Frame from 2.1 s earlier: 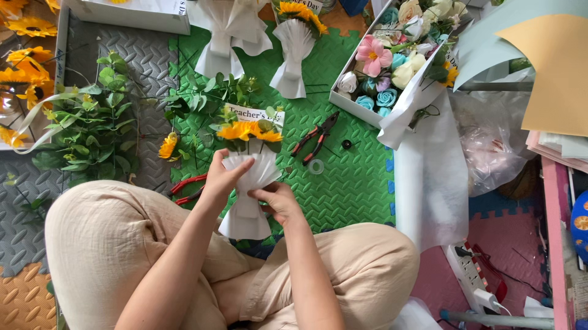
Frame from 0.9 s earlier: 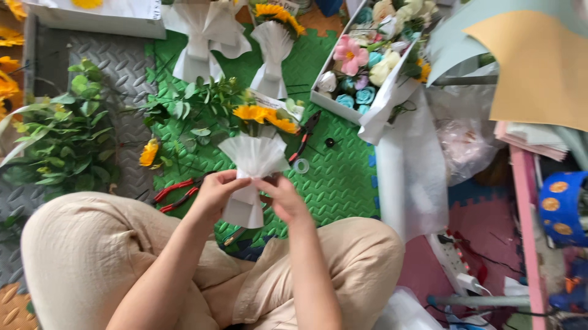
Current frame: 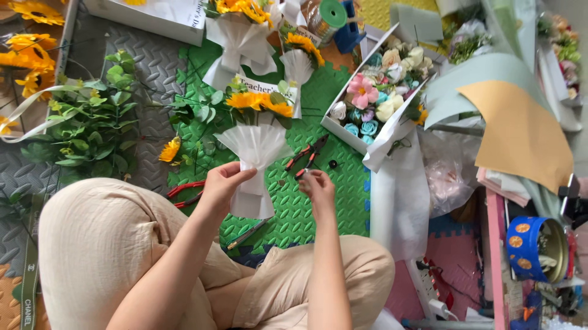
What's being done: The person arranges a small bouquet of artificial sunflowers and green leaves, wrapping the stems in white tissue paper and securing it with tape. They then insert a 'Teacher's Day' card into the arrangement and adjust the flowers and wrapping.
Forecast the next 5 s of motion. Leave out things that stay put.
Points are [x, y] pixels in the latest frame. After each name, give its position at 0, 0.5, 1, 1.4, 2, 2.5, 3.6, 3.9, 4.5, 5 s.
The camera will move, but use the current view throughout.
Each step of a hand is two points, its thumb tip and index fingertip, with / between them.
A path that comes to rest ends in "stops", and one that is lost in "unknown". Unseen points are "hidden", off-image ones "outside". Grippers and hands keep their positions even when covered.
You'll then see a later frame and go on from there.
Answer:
sunflower bouquet in white tissue with card: [254, 145] [266, 150] [265, 149] [248, 136] [276, 159] [282, 164] [276, 150] [277, 151] [282, 152] [282, 155]
small roll of clear tape: [305, 175] [274, 188] [269, 182] [275, 185] [283, 197] [285, 208] hidden hidden hidden hidden
left hand: [256, 172]/[252, 166] [265, 180]/[259, 171] [263, 178]/[256, 170] [253, 165]/[253, 162] [265, 186]/[263, 188] [262, 188]/[275, 185] [265, 182]/[260, 173] [267, 184]/[262, 176] [272, 184]/[269, 174] [278, 187]/[273, 179]
right hand: [304, 175]/[307, 173] [276, 189]/[281, 178] [278, 182]/[275, 176] [289, 187]/[286, 166] [288, 191]/[288, 185] [294, 197]/[295, 194] [272, 179]/[275, 179] [271, 177]/[275, 178] [270, 177]/[278, 179] [269, 180]/[323, 149]

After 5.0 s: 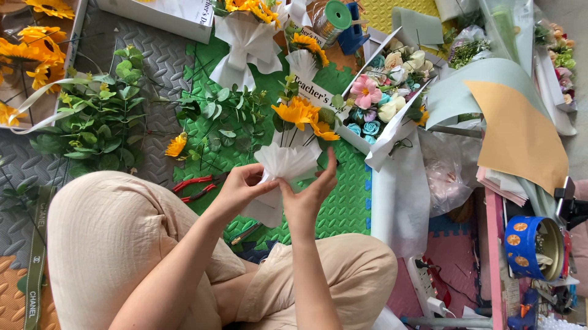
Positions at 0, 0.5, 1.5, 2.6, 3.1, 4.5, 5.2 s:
sunflower bouquet in white tissue with card: [288, 154] [278, 148] [277, 145] [312, 167] [300, 164] [294, 164] [290, 163]
small roll of clear tape: hidden [286, 186] hidden [276, 183] [265, 174] [271, 186] [271, 187]
left hand: [284, 185]/[279, 178] [271, 178]/[268, 172] [272, 178]/[270, 172] [272, 185]/[276, 176] [267, 173]/[269, 164] [269, 182]/[277, 175] [265, 184]/[271, 175]
right hand: [276, 179]/[330, 149] [289, 190]/[290, 187] [281, 174]/[287, 168] [306, 192]/[298, 196] [289, 186]/[289, 189] [279, 182]/[286, 186] [280, 182]/[287, 189]

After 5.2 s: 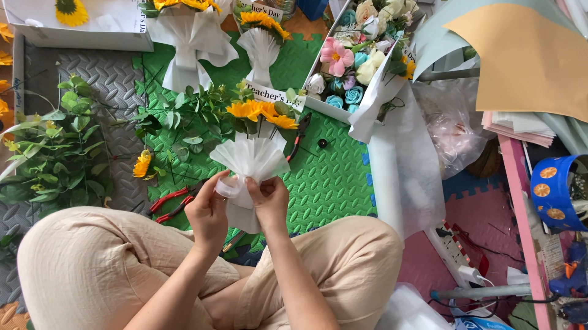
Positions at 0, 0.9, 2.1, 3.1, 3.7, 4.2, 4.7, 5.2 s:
sunflower bouquet in white tissue with card: [254, 154] [253, 157] [250, 149] [251, 145] [236, 139] [246, 147] [239, 154] [245, 156]
small roll of clear tape: [227, 187] [238, 190] hidden [241, 186] [259, 192] [260, 183] hidden hidden
left hand: [218, 185]/[225, 173] [229, 189]/[235, 176] [240, 188]/[227, 162] [234, 184]/[223, 156] [223, 181]/[203, 157] [239, 193]/[217, 155] [251, 185]/[244, 178] [235, 174]/[221, 166]
right hand: [246, 177]/[258, 182] [248, 180]/[262, 184] [240, 202]/[246, 182] [239, 189]/[242, 198] [244, 183]/[245, 196] [245, 185]/[254, 192] [249, 185]/[257, 176] [252, 185]/[251, 179]

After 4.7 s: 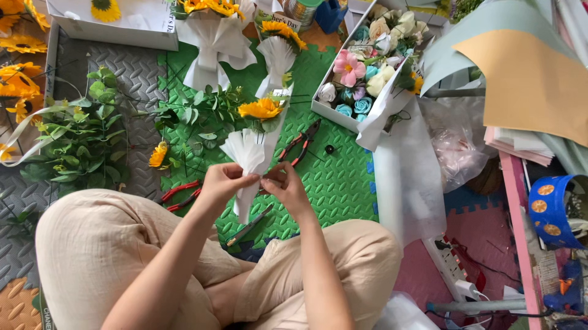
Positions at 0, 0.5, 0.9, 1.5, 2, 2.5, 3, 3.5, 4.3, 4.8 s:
sunflower bouquet in white tissue with card: [252, 151] [255, 155] [258, 157] [262, 153] [262, 153] [258, 154] [262, 156] [264, 157] [266, 162] [252, 152]
slim craft knife: [250, 225] [250, 225] [248, 219] hidden hidden hidden [252, 252] stops
left hand: [263, 180]/[256, 173] [246, 170]/[234, 161] [249, 227]/[251, 225] [246, 201]/[252, 187] [245, 204]/[251, 196] [248, 211]/[251, 206] [251, 192]/[237, 177] [264, 197]/[237, 178] [257, 206]/[257, 178] [252, 192]/[252, 172]
right hand: [260, 180]/[268, 173] [261, 182]/[260, 177] [259, 184]/[258, 177] [254, 188]/[255, 177] [254, 185]/[260, 176] [265, 179]/[272, 175] [289, 191]/[299, 182] [254, 184]/[261, 177] [246, 193]/[253, 174] [281, 155]/[281, 147]

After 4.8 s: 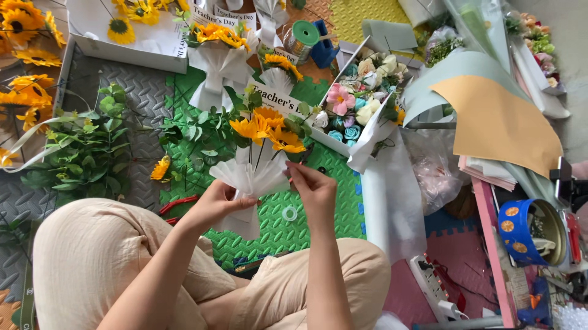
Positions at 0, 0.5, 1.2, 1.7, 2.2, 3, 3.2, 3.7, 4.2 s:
left hand: [256, 205]/[256, 187] [260, 207]/[256, 192] [258, 209]/[257, 192] [264, 215]/[261, 198] [260, 208]/[260, 189] [260, 213]/[257, 193] [260, 214]/[257, 194] [263, 214]/[260, 194] [264, 214]/[264, 196]
right hand: [288, 171]/[287, 164] [275, 158]/[280, 159] [269, 167]/[275, 169] [272, 174]/[278, 175] [297, 172]/[295, 169] [274, 177]/[293, 163] [276, 177]/[285, 170] [279, 177]/[285, 172] [278, 180]/[284, 183]

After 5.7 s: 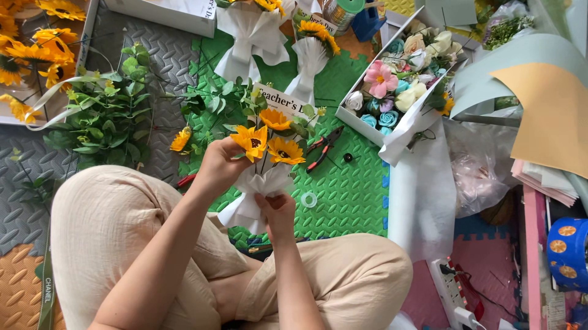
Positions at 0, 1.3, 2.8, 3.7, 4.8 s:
sunflower bouquet in white tissue with card: [265, 165] [272, 162] [280, 157] [264, 161] [264, 158]
left hand: [261, 158]/[261, 146] [262, 178]/[265, 164] [257, 170]/[258, 140] [232, 144]/[239, 142] [255, 168]/[257, 161]
right hand: [254, 193]/[262, 192] [254, 190]/[261, 185] [259, 196]/[270, 176] [252, 201]/[261, 185] [250, 200]/[257, 181]

